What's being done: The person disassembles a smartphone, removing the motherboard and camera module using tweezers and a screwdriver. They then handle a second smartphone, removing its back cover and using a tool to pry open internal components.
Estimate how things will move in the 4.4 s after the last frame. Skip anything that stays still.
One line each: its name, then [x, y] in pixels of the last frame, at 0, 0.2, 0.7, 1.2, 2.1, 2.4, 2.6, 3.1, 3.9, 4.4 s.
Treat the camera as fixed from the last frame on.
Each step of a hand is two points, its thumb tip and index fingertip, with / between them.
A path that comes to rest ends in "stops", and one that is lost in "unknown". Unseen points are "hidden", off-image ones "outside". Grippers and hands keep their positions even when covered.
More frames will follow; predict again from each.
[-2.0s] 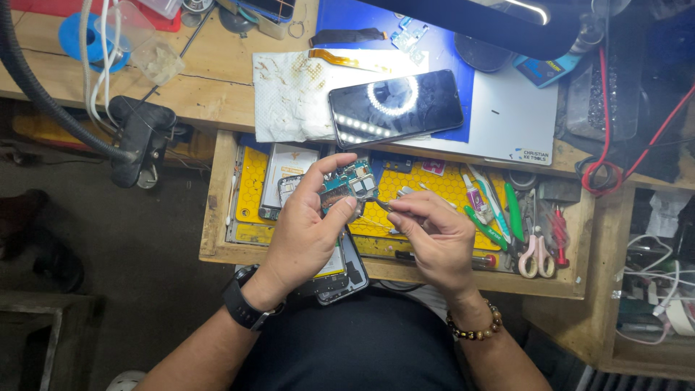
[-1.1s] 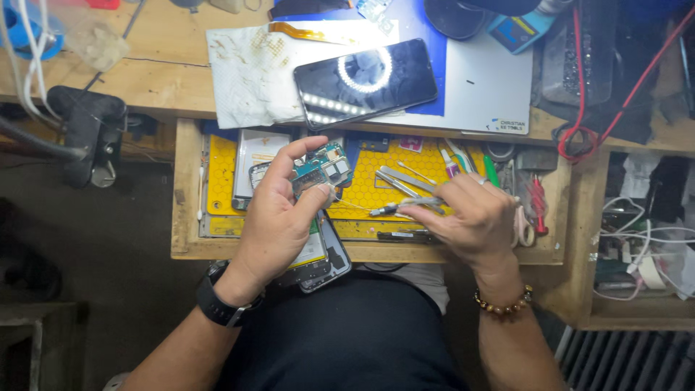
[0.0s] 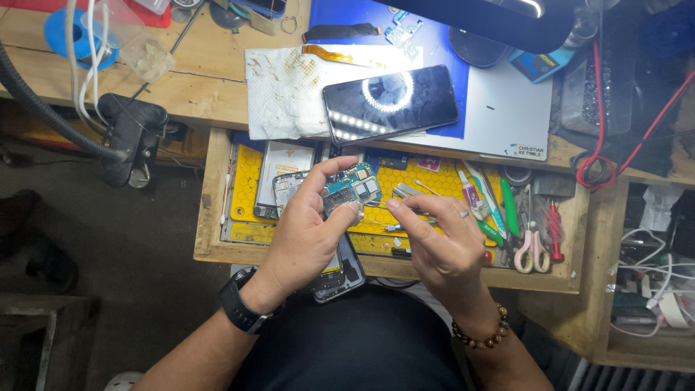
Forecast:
green phone motherboard: [351, 189] [352, 190] [353, 192] [351, 191] [347, 182] [348, 181] [347, 182] [349, 183] [352, 184] [393, 175]
curved metal tweezers: [400, 207] [397, 210] [398, 212] [414, 206] [430, 211] [430, 210] [432, 219] [433, 212] [426, 214] [459, 186]
small metal shield frame: [368, 192] [369, 194] [370, 195] [398, 197] stops
left hand: [359, 206]/[359, 162] [359, 206]/[359, 162] [360, 209]/[360, 165] [358, 208]/[359, 164] [356, 196]/[349, 154] [357, 197]/[350, 154] [357, 197]/[350, 154] [359, 198]/[351, 155] [362, 200]/[355, 156] [372, 163]/[368, 124]
right hand: [405, 217]/[392, 202] [407, 220]/[393, 204] [411, 220]/[398, 208] [423, 212]/[415, 203] [418, 211]/[434, 211] [405, 220]/[428, 211] [403, 224]/[431, 224] [404, 216]/[421, 210] [397, 209]/[395, 199] [422, 181]/[414, 183]

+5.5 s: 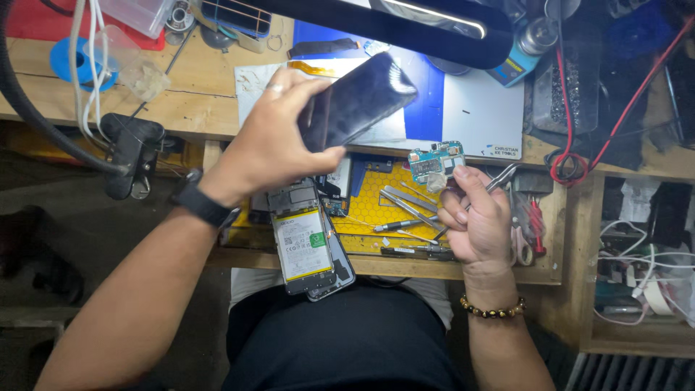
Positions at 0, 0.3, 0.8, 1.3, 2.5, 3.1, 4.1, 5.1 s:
green phone motherboard: [437, 165] [430, 164] [417, 152] [387, 98] [390, 88] [384, 84] [378, 77] [374, 74]
curved metal tweezers: [489, 187] [488, 182] [478, 170] [451, 103] [434, 106] [422, 109] [415, 108] [413, 108]
light blue Vivo smartphone: [354, 103] [270, 136] [241, 106] [238, 103] [229, 109] stops
left hand: [336, 155]/[329, 85] [238, 151]/[288, 145] [250, 148]/[202, 95] [249, 148]/[210, 98] [372, 110]/[378, 92] [367, 102]/[374, 86] [361, 85]/[368, 69] [363, 77]/[369, 66]
right hand: [463, 173]/[456, 175] [458, 173]/[452, 173] [439, 161]/[437, 162] [406, 104]/[408, 96] [403, 105]/[406, 91] [397, 112]/[405, 99] [391, 116]/[407, 93] [390, 120]/[401, 87]

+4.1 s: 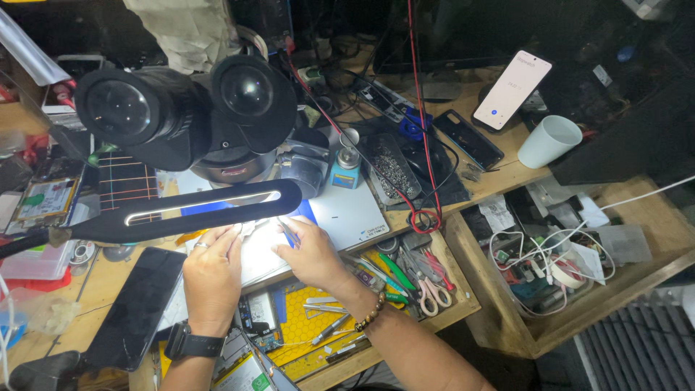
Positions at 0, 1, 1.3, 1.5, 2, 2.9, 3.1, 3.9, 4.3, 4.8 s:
curved metal tweezers: [290, 232] [288, 234] [294, 236] [304, 258] hidden hidden hidden hidden hidden hidden
left hand: [237, 239]/[238, 227] [237, 233]/[239, 224] [236, 233]/[238, 223] [238, 233]/[240, 221] [241, 235]/[241, 224] [242, 237]/[242, 229] [242, 239]/[241, 231] [241, 235]/[241, 225] [239, 235]/[239, 226] [228, 235]/[224, 226]
right hand: [274, 248]/[279, 226] [274, 250]/[273, 224] [277, 239]/[296, 244] [295, 265]/[306, 259] [334, 301]/[337, 296] [330, 302]/[332, 296] [329, 301]/[332, 298] [331, 301]/[336, 297] [331, 301]/[336, 298] [321, 302]/[323, 297]

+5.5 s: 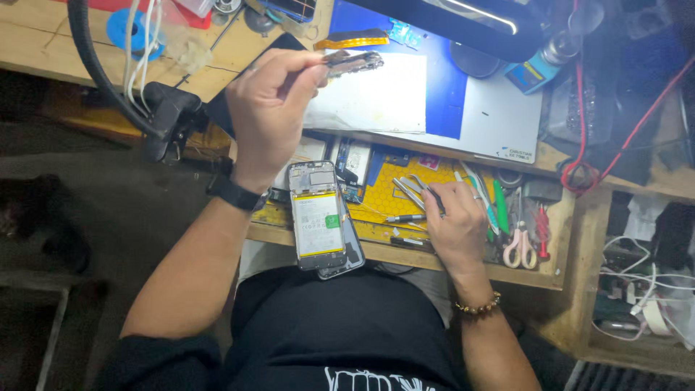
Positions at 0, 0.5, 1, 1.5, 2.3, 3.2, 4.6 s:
green phone motherboard: [352, 63] [264, 102] [56, 65] [298, 171] [312, 194] [327, 199] [693, 198]
curved metal tweezers: [435, 200] [438, 197] [439, 203] [438, 205] [442, 216] stops
opened phone chassis with battery: [317, 215] [317, 215] [317, 215] [317, 215] [316, 224] [331, 227] [685, 217]
gray phone back housing: [347, 241] [347, 241] [347, 241] [347, 241] [347, 241] [348, 239] [694, 231]
left hand: [317, 69]/[315, 62] [248, 136]/[250, 133] [39, 77]/[40, 70] [271, 187]/[266, 180] [294, 221]/[280, 196] [320, 232]/[308, 202] [333, 232]/[333, 214]
right hand: [425, 194]/[430, 187] [425, 198]/[430, 191] [425, 200]/[430, 193] [424, 201]/[430, 195] [365, 238]/[368, 222] [357, 238]/[356, 204] outside

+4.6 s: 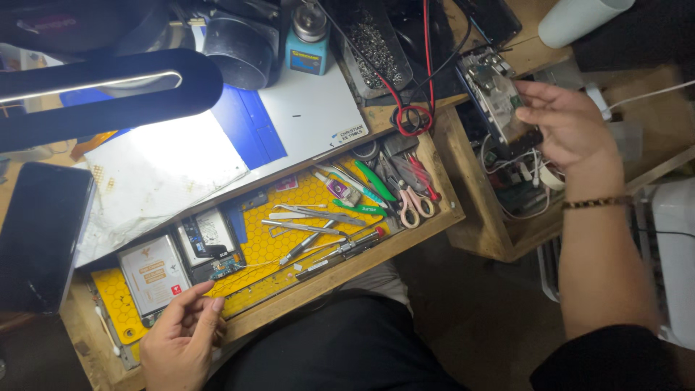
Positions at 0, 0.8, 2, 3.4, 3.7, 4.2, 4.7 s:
green phone motherboard: [492, 85] [479, 34] [467, 26] hidden hidden hidden hidden
light blue Vivo smartphone: [41, 237] [41, 237] [41, 237] [39, 228] [43, 223] [36, 245] [24, 279]
opened phone chassis with battery: [498, 100] [486, 45] [474, 37] hidden hidden hidden hidden
gray phone back housing: [508, 110] [496, 56] [484, 48] hidden hidden hidden hidden
stained white paper towel: [161, 179] [161, 179] [161, 179] [161, 179] [161, 179] [149, 181] [141, 184]
left hand: [217, 304]/[210, 285] [223, 299]/[214, 282] [229, 299]/[218, 282] [52, 269]/outside [64, 265]/outside [58, 275]/outside outside/[17, 274]
right hand: [522, 112]/[514, 88] [503, 48]/[501, 32] [511, 12]/[526, 2] unknown

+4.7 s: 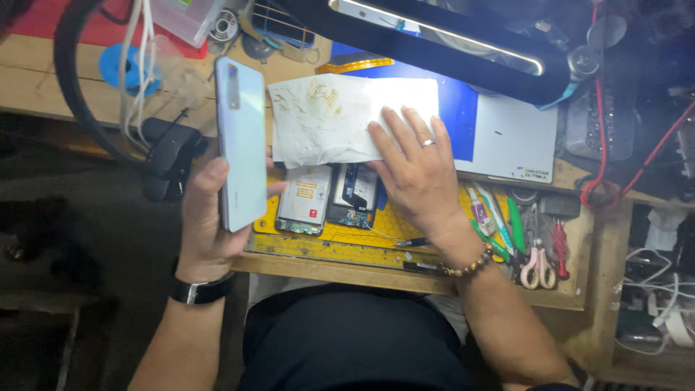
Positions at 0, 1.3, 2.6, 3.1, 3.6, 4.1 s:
light blue Vivo smartphone: [242, 143] [310, 217] [295, 243] [313, 256] [329, 264] [334, 266]
silver precision knife: [424, 222] [424, 222] [424, 222] [488, 231] [438, 206] [435, 218]
left hand: [225, 162]/[254, 139] [314, 252]/[319, 196] [277, 208]/[321, 200] [291, 208]/[320, 185] [306, 210]/[345, 195] [312, 211]/[352, 199]
right hand: [370, 166]/[374, 125] [339, 294]/[354, 243] [463, 221]/[465, 216] [460, 251]/[461, 242] [390, 209]/[392, 200] [388, 218]/[392, 210]

